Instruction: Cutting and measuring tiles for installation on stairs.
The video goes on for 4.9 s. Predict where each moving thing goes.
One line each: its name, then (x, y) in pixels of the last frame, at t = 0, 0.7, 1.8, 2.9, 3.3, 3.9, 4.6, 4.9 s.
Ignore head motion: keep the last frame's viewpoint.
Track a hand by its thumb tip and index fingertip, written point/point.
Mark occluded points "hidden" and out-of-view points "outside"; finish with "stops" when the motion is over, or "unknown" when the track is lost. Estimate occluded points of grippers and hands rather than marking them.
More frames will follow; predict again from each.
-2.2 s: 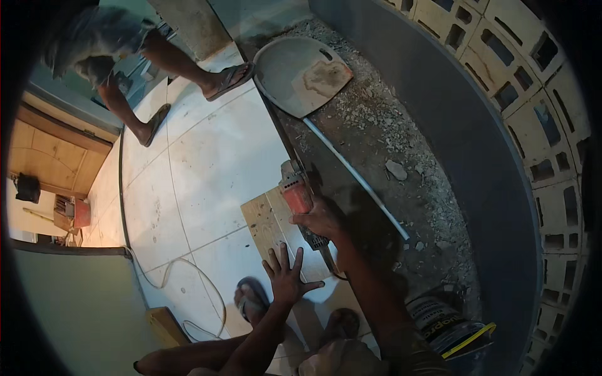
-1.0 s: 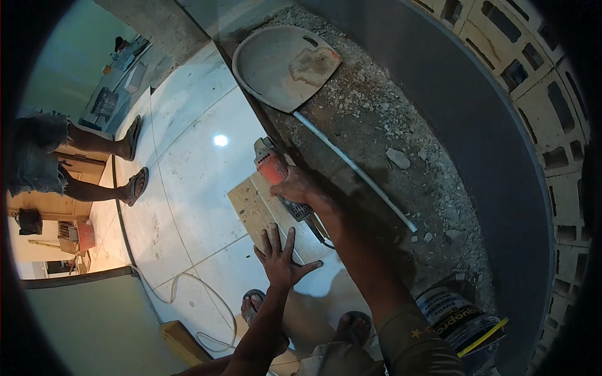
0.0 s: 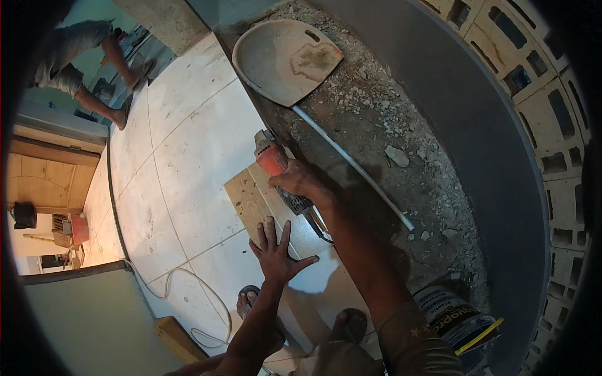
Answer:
red angle grinder: (278, 169) (282, 168) (283, 173) (287, 181) (286, 185) (291, 188) (295, 194) (293, 197)
right hand: (274, 183)/(281, 173) (274, 182)/(285, 173) (277, 187)/(286, 181) (282, 195)/(293, 187) (285, 198)/(297, 189) (289, 204)/(298, 194) (294, 209)/(302, 197) (293, 212)/(304, 201)

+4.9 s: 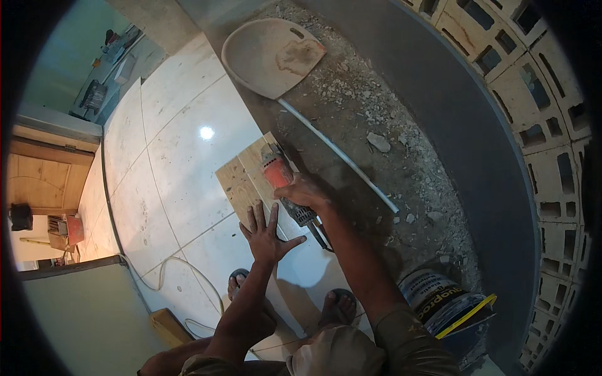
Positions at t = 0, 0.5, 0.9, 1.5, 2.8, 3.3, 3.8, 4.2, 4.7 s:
red angle grinder: (281, 180) (289, 184) (290, 187) (293, 191) (297, 205) (298, 208) (299, 212) (301, 216) (306, 220)
right hand: (282, 194)/(292, 185) (283, 200)/(294, 194) (284, 203)/(293, 196) (288, 207)/(297, 202) (294, 223)/(302, 213) (295, 225)/(307, 214) (297, 230)/(310, 217) (300, 236)/(314, 221) (302, 241)/(316, 226)

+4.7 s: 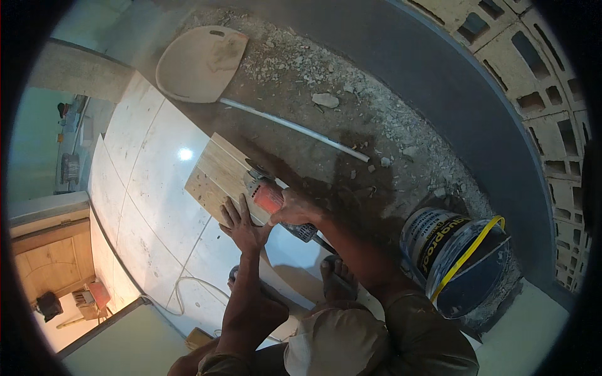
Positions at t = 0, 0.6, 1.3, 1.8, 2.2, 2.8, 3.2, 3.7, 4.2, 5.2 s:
red angle grinder: (273, 201) (276, 207) (282, 212) (287, 216) (290, 217) (281, 200) (280, 181) (280, 171) (272, 176) (232, 169)
right hand: (274, 222)/(287, 203) (278, 228)/(290, 209) (285, 233)/(296, 214) (288, 237)/(300, 216) (291, 239)/(303, 220) (278, 220)/(290, 200) (276, 200)/(284, 186) (272, 189)/(278, 182) (266, 198)/(273, 177) (233, 181)/(242, 165)

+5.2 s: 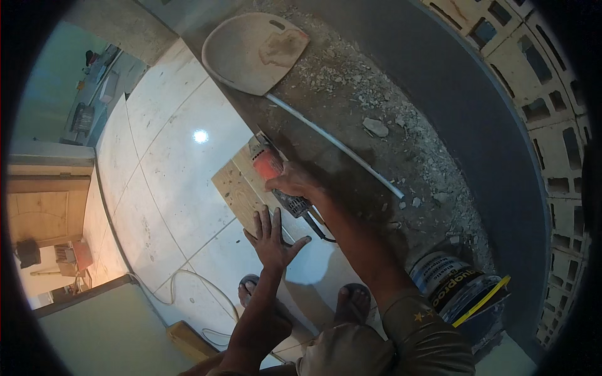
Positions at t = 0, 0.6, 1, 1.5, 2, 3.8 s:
red angle grinder: (273, 172) (294, 194) (300, 209) (312, 221) (317, 228) (344, 197)
left hand: (310, 241)/(277, 210) (308, 240)/(275, 210) (307, 238)/(274, 209) (304, 236)/(274, 208) (305, 235)/(275, 208) (352, 262)/(341, 241)
right hand: (272, 186)/(284, 171) (292, 213)/(303, 200) (301, 229)/(312, 215) (310, 243)/(322, 224) (315, 250)/(323, 233) (336, 217)/(335, 210)

